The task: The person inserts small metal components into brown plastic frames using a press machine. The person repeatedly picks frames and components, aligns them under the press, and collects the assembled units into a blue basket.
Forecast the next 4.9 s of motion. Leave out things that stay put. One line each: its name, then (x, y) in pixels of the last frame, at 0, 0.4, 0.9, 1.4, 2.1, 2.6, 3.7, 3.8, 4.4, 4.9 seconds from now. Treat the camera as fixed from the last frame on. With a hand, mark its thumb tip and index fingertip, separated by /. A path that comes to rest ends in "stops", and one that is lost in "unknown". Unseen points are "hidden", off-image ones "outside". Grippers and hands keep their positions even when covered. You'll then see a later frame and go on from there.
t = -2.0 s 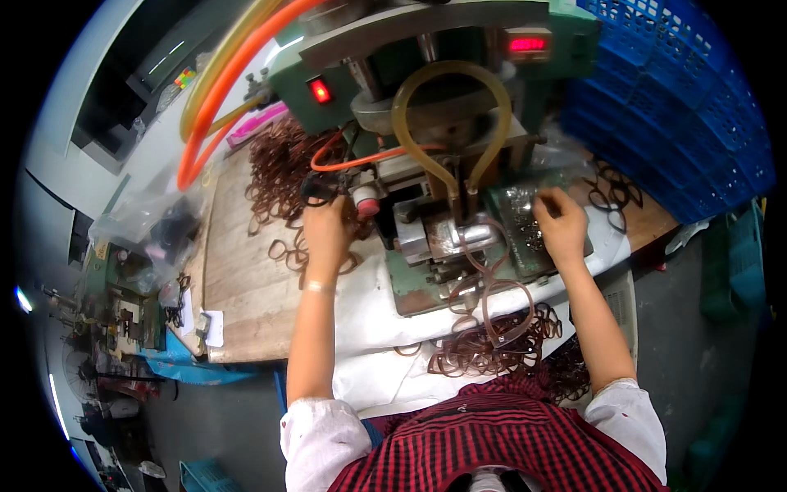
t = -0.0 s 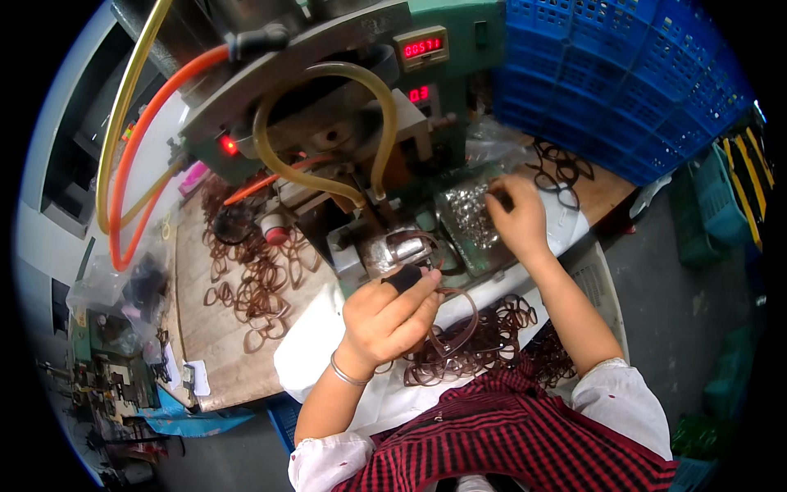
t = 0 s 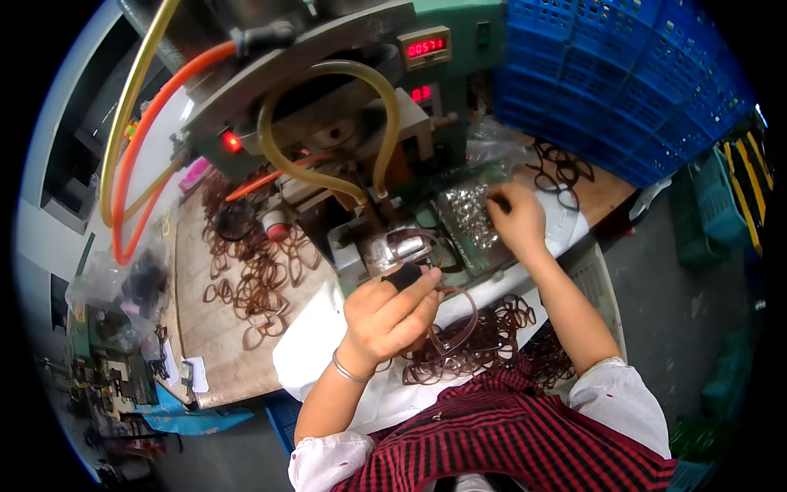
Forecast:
brown plastic eyeglass frame: hidden hidden hidden (290, 286) (268, 287) (351, 278) (432, 291) (432, 291) (432, 291) hidden
left hand: (430, 296)/(434, 297) (423, 340)/(420, 328) (287, 257)/(287, 247) (291, 296)/(296, 284) (231, 304)/(234, 295) (343, 292)/(345, 300) (261, 297)/(255, 284) (262, 291)/(257, 281) (291, 259)/(283, 260) (254, 298)/(253, 293)
right hand: (489, 207)/(493, 201) (479, 194)/(480, 186) (480, 203)/(481, 193) (488, 206)/(487, 202) (401, 235)/(408, 204) (416, 257)/(410, 205) (444, 260)/(439, 255) (443, 260)/(439, 255) (444, 260)/(439, 257) (481, 226)/(479, 216)

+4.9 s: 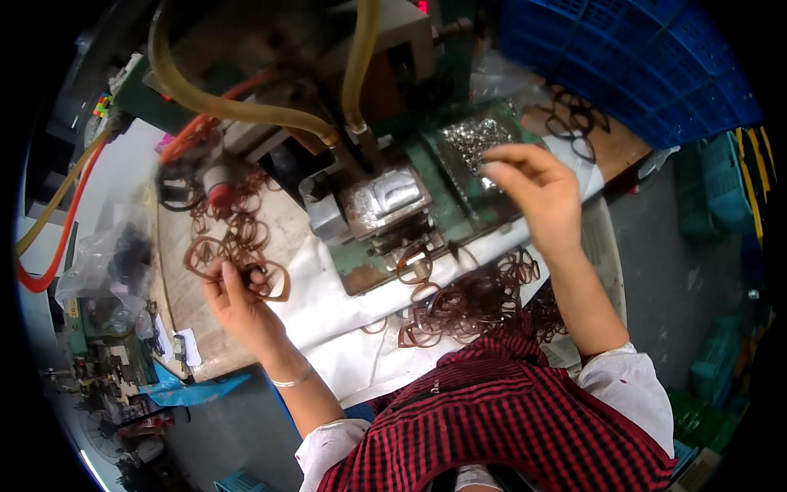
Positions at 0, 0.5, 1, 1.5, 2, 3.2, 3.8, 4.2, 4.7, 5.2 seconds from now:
brown plastic eyeglass frame: (237, 267) (227, 193) (449, 243) (476, 209) (471, 214) hidden hidden hidden hidden hidden
brown plastic eyeglass frame: hidden hidden hidden hidden hidden (268, 254) (440, 254) stops
brown plastic eyeglass frame: hidden hidden hidden hidden hidden hidden hidden hidden (224, 247) (237, 258)
left hand: (224, 265)/(223, 259) (201, 211)/(184, 208) (434, 262)/(432, 272) (439, 271)/(447, 255) (233, 276)/(231, 260) (277, 247)/(258, 244) (422, 251)/(430, 259) (242, 266)/(220, 256) (216, 253)/(213, 244) (232, 262)/(234, 252)
right hand: (491, 168)/(487, 156) (384, 185)/(406, 132) (509, 182)/(516, 169) (456, 125)/(455, 115) (472, 129)/(468, 122) (415, 206)/(404, 143) (466, 160)/(466, 145) (504, 133)/(503, 123) (552, 169)/(553, 159) (404, 167)/(402, 126)

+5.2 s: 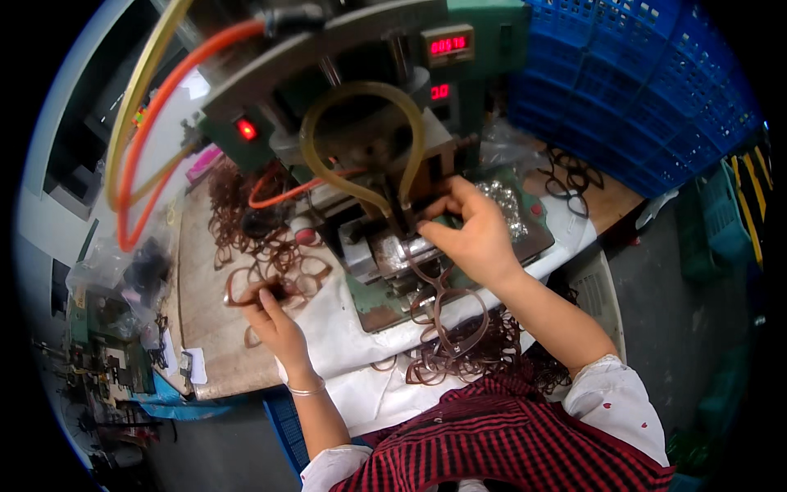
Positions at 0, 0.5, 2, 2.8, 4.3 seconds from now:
brown plastic eyeglass frame: (264, 289) (335, 291) (463, 283) hidden hidden
brown plastic eyeglass frame: hidden hidden (317, 263) (279, 232) (460, 275)
left hand: (265, 290)/(267, 282) (346, 290)/(336, 280) (312, 261)/(311, 252) (282, 246)/(277, 242) (298, 246)/(295, 246)
right hand: (424, 225)/(424, 192) (448, 245)/(445, 207) (508, 221)/(506, 212) (413, 244)/(422, 193) (490, 175)/(484, 171)

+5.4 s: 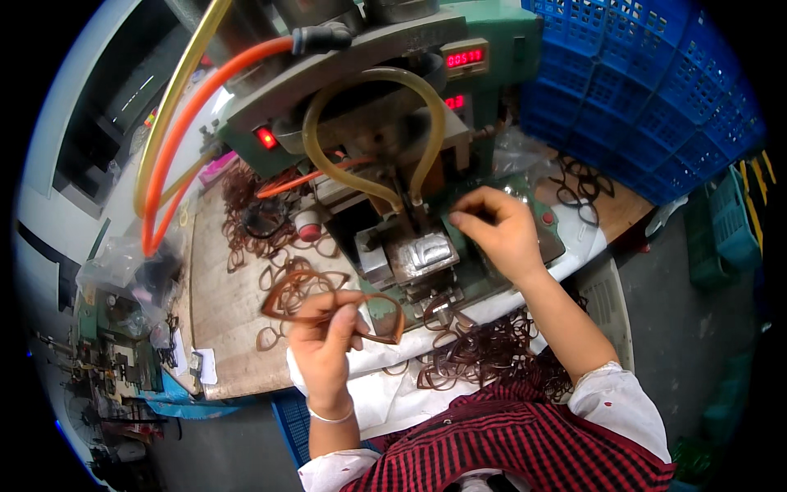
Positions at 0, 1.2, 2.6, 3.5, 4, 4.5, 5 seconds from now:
brown plastic eyeglass frame: (334, 307) (412, 318) (472, 281) hidden hidden hidden hidden
brown plastic eyeglass frame: hidden hidden (327, 279) (301, 226) (465, 296) (457, 302) (457, 302)
left hand: (346, 303)/(349, 292) (396, 308)/(431, 309) (315, 259)/(308, 264) (285, 245)/(280, 232) (449, 301)/(455, 303) (432, 333)/(433, 325) (287, 297)/(290, 288)
right hand: (455, 216)/(456, 206) (504, 252)/(503, 220) (513, 230)/(511, 221) (427, 242)/(429, 198) (512, 218)/(515, 208) (521, 208)/(520, 201) (502, 217)/(502, 208)

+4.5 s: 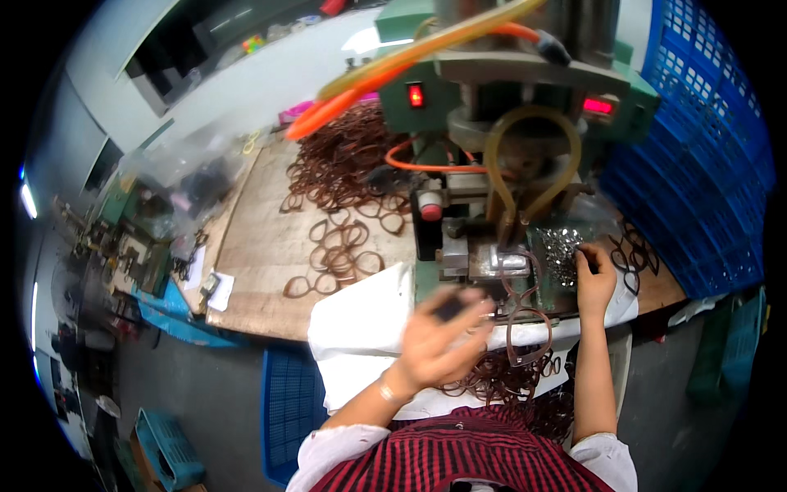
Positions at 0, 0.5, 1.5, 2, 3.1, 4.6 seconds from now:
brown plastic eyeglass frame: hidden (332, 258) (381, 187) (503, 309) (499, 311) hidden
brown plastic eyeglass frame: hidden hidden hidden hidden (329, 245) (519, 304)
left hand: (479, 333)/(488, 324) (331, 257)/(337, 249) (398, 203)/(396, 186) (502, 311)/(516, 309) (346, 254)/(344, 249) (509, 282)/(523, 300)
right hand: (579, 251)/(580, 245) (562, 253)/(564, 245) (505, 246)/(514, 218) (567, 262)/(571, 257) (598, 287)/(598, 279) (577, 254)/(580, 249)

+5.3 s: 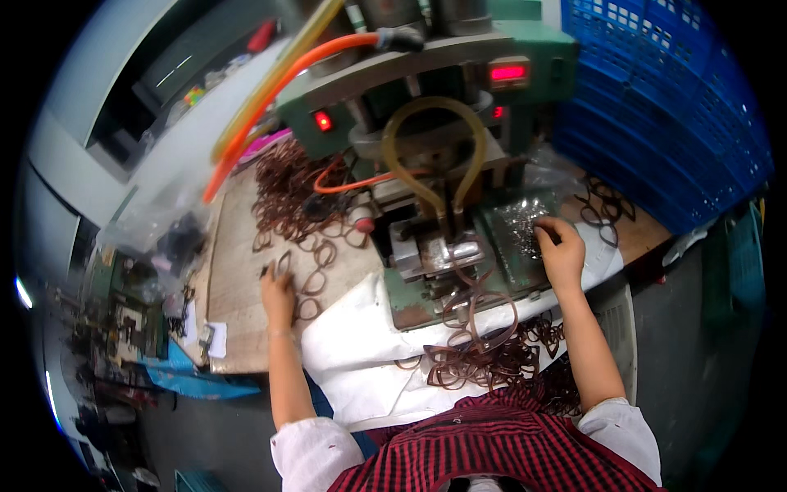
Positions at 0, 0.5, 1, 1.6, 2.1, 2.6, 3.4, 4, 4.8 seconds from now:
brown plastic eyeglass frame: (299, 310) (309, 303) (343, 208) (483, 296) (481, 295) (481, 295) hidden hidden hidden
brown plastic eyeglass frame: hidden hidden hidden (332, 274) (332, 274) (327, 278) (333, 207) (475, 303) (445, 277)
left hand: (282, 283)/(286, 274) (300, 300)/(298, 302) (328, 223)/(323, 218) (472, 302)/(475, 305) (329, 312)/(328, 304) (331, 294)/(331, 283) (327, 229)/(325, 217) (461, 304)/(468, 306) (321, 241)/(327, 228)
right hand: (541, 231)/(542, 223) (502, 239)/(498, 225) (453, 241)/(460, 210) (539, 226)/(541, 224) (517, 230)/(519, 228) (550, 247)/(549, 238) (456, 248)/(465, 205) (527, 238)/(530, 230) (510, 227)/(509, 219)

